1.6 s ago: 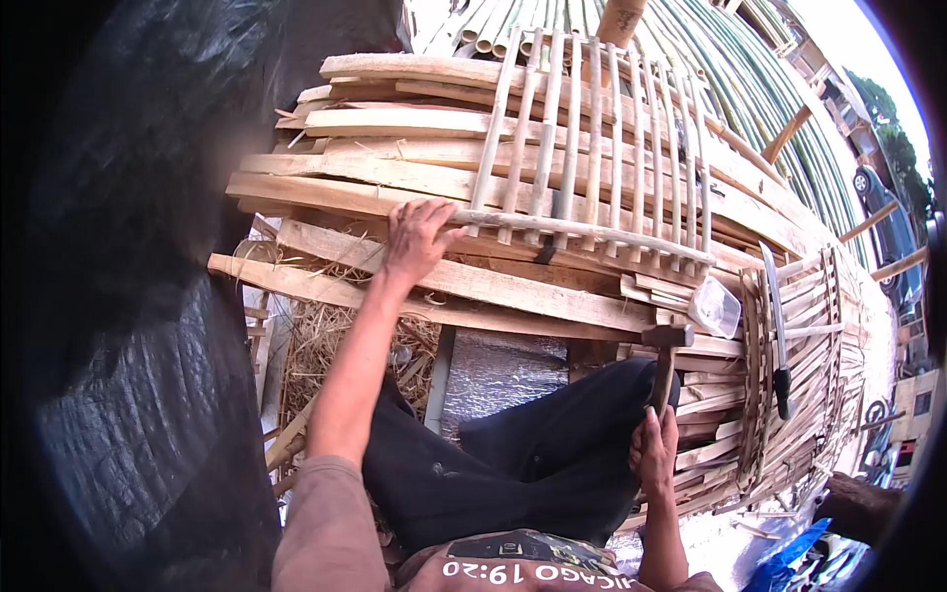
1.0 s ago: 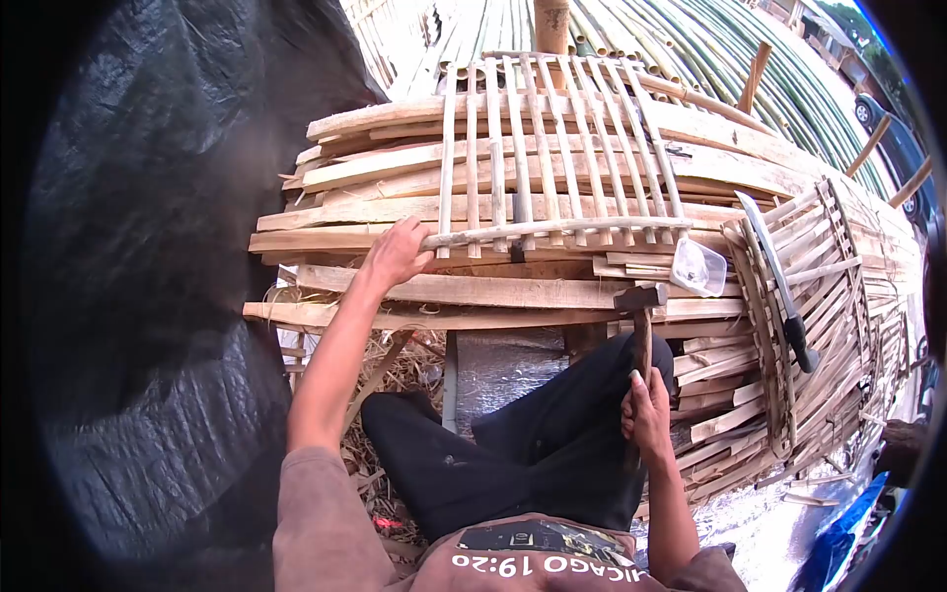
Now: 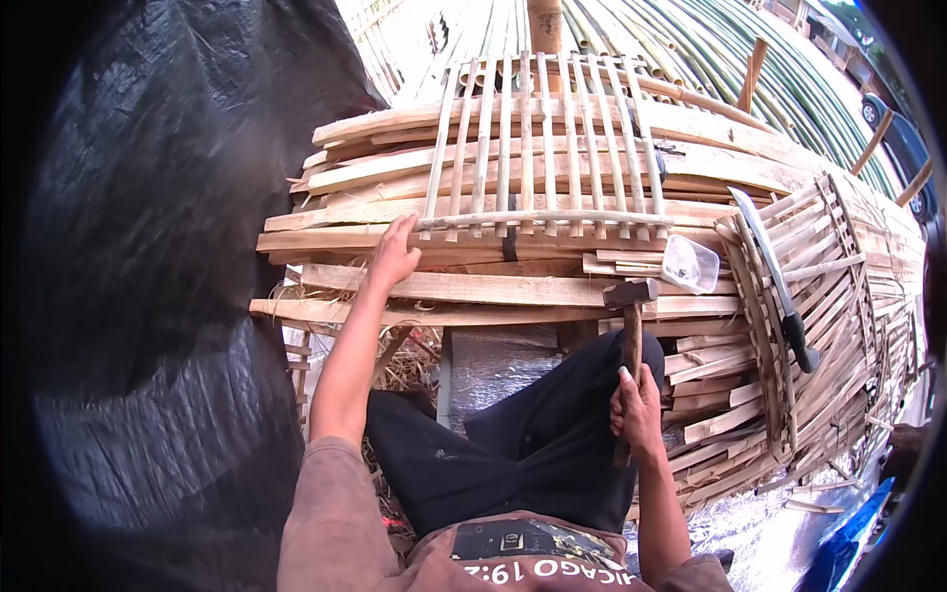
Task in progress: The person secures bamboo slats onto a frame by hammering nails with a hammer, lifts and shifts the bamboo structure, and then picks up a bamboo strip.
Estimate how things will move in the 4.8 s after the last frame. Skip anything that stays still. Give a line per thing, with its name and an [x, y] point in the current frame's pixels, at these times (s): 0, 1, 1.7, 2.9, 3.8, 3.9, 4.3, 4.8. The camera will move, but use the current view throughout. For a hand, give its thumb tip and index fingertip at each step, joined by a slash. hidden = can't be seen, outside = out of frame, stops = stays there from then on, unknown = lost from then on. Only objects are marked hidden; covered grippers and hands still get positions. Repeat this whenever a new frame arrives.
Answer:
hammer with wooden handle: [632, 340] [634, 341] [634, 340] [636, 501] stops
left hand: [415, 248]/[414, 215] [539, 242]/[546, 210] [535, 241]/[543, 213] [687, 277]/[685, 268] [700, 254]/[706, 234] [698, 253]/[707, 236] [684, 256]/[693, 254] [693, 270]/[696, 265]
right hand: [623, 371]/[623, 379] [623, 371]/[626, 380] [622, 371]/[625, 380] [619, 525]/[635, 513] stops

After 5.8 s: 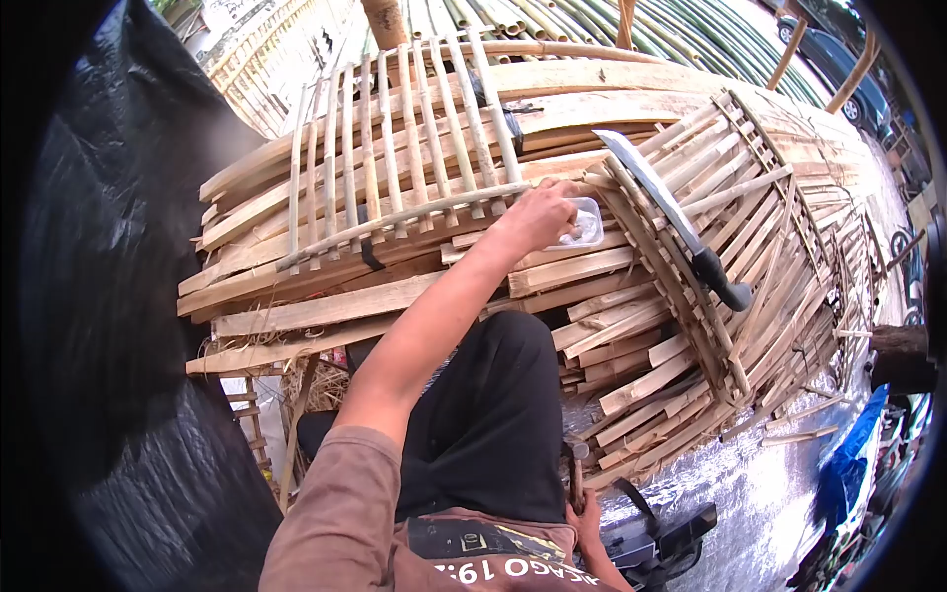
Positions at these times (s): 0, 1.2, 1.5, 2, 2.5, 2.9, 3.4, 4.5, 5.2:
slatted bamboo frame: [400, 141] [400, 141] [400, 141] [400, 141] [400, 141] [400, 141] [393, 135] [379, 163] [389, 178]
left hand: [567, 227]/[569, 221] [445, 289]/[457, 295] [462, 309]/[477, 308] [250, 392]/[258, 378] [289, 382]/[300, 375] [299, 311]/[311, 303] [305, 235]/[312, 231] [276, 289]/[283, 282] [293, 302]/[300, 297]

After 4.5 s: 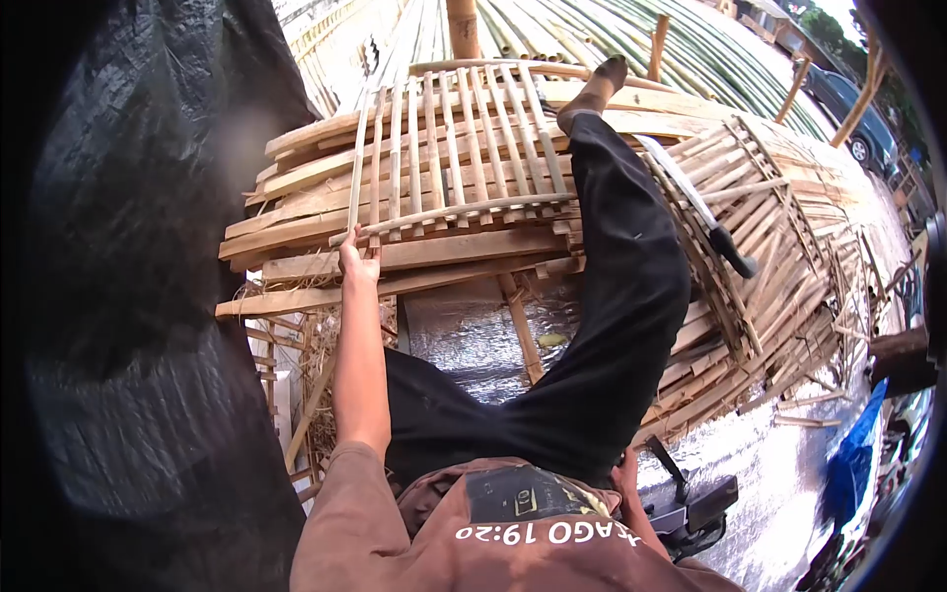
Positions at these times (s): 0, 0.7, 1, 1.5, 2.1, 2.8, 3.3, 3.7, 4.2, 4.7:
clear plastic nail container: hidden hidden hidden hidden hidden [674, 241] [681, 256] [686, 268] [691, 281] [691, 281]
left hand: [348, 230]/[355, 225] [366, 240]/[371, 240] [368, 245]/[373, 245] [338, 255]/[342, 255] [342, 269]/[345, 269] [365, 231]/[372, 232] [423, 205]/[424, 208] [462, 257]/[457, 260] [447, 272]/[446, 277] [484, 304]/[481, 307]
right hand: [602, 455]/[613, 440] [602, 467]/[620, 454] [609, 465]/[628, 445] [636, 249]/[649, 231] [608, 190]/[620, 174] [658, 254]/[699, 243] [685, 288]/[709, 271] [669, 233]/[679, 216] [651, 279]/[663, 266] [553, 298]/[565, 270]

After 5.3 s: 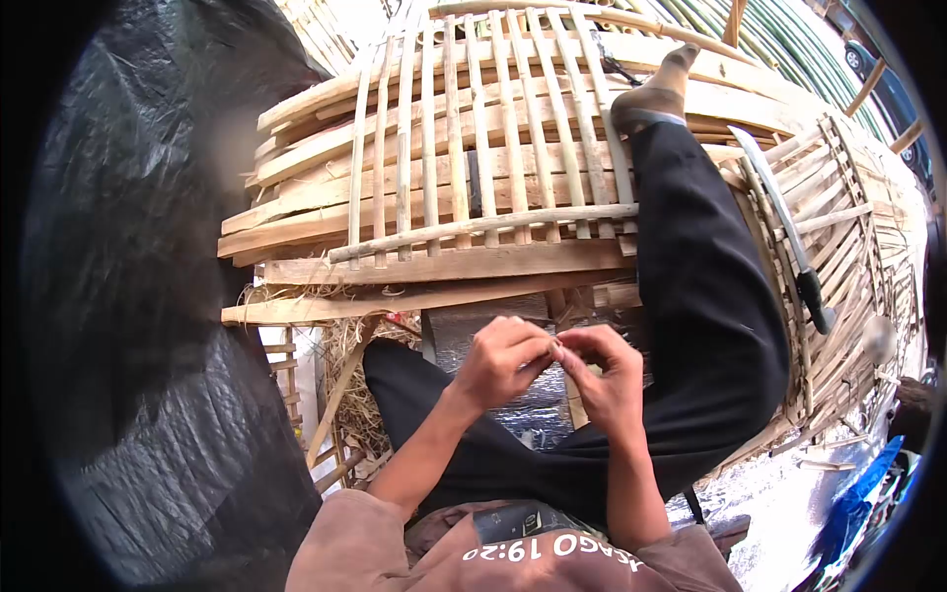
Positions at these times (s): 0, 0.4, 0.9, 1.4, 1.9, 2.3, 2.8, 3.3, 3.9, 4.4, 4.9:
slatted bamboo frame: [481, 126] [482, 124] [487, 107] [476, 114] stops
left hand: [553, 357]/[551, 350] [499, 254]/[487, 214] [494, 236]/[484, 204] [497, 233]/[480, 198] [462, 219]/[450, 192] [439, 189]/[443, 172] [481, 210]/[454, 172] [502, 212]/[492, 196] [455, 194]/[453, 177] [458, 198]/[456, 183] [457, 203]/[457, 188]
right hand: [556, 352]/[563, 336] [537, 205]/[539, 203] [531, 419]/[534, 411] [496, 318]/[498, 312] [489, 205]/[489, 198] [490, 206]/[490, 197] [485, 201]/[485, 193] [572, 133]/[570, 133] [773, 351]/[775, 345] [772, 342]/[778, 333] [740, 339]/[742, 334]

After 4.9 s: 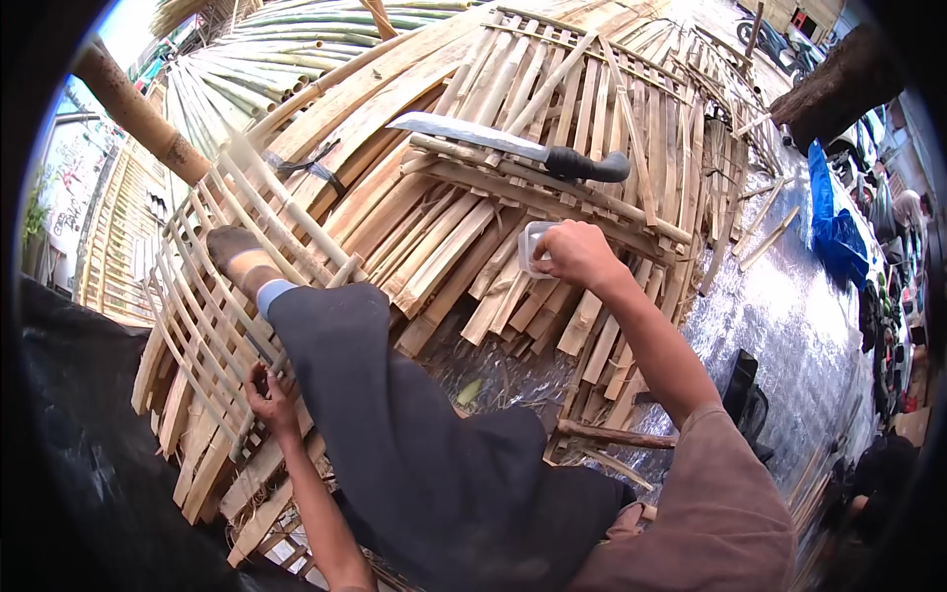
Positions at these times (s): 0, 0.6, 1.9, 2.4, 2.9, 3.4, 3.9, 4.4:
left hand: [267, 374]/[259, 363] [267, 373]/[259, 363] [268, 374]/[261, 364] [223, 401]/[213, 389] [240, 386]/[232, 376] [249, 384]/[240, 376] [278, 372]/[252, 358] [275, 370]/[254, 363]
right hand: [541, 268]/[540, 261] [544, 265]/[540, 259] [538, 245]/[540, 247] [419, 128]/[405, 105] [240, 349]/[239, 343] [271, 365]/[267, 364] [273, 370]/[270, 367] [276, 372]/[273, 368]

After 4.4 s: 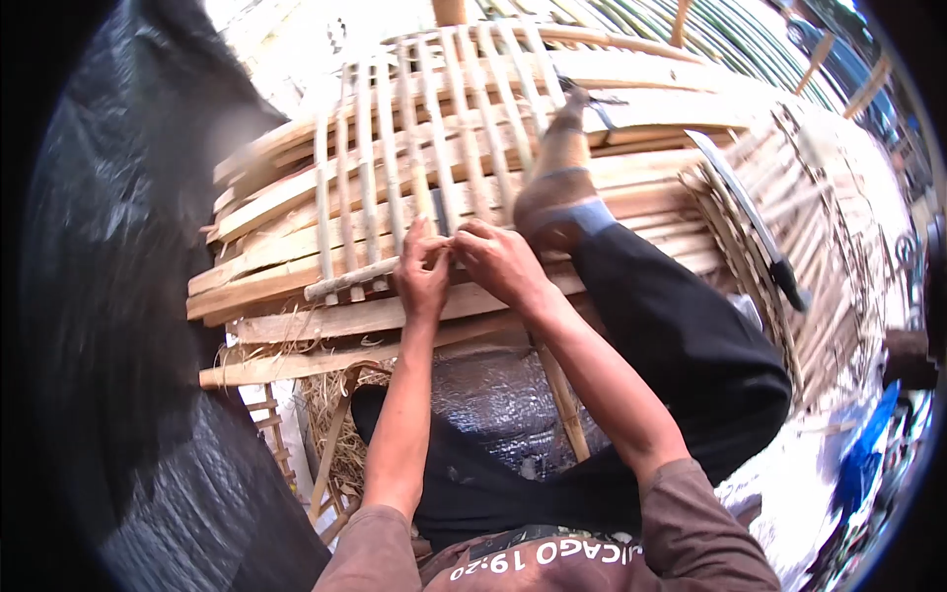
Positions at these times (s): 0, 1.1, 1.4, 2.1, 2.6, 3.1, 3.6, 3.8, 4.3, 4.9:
hammer with wooden handle: hidden [651, 552] [679, 520] [810, 470] [491, 288] [477, 277] [480, 260] [482, 266] [482, 279] [486, 263]
right hand: [463, 253]/[462, 247] [648, 509]/[661, 493] [664, 519]/[676, 510] [773, 480]/[779, 467] [503, 337]/[520, 317] [495, 320]/[513, 300] [498, 310]/[512, 291] [497, 317]/[514, 295] [498, 318]/[513, 299] [493, 314]/[510, 292]

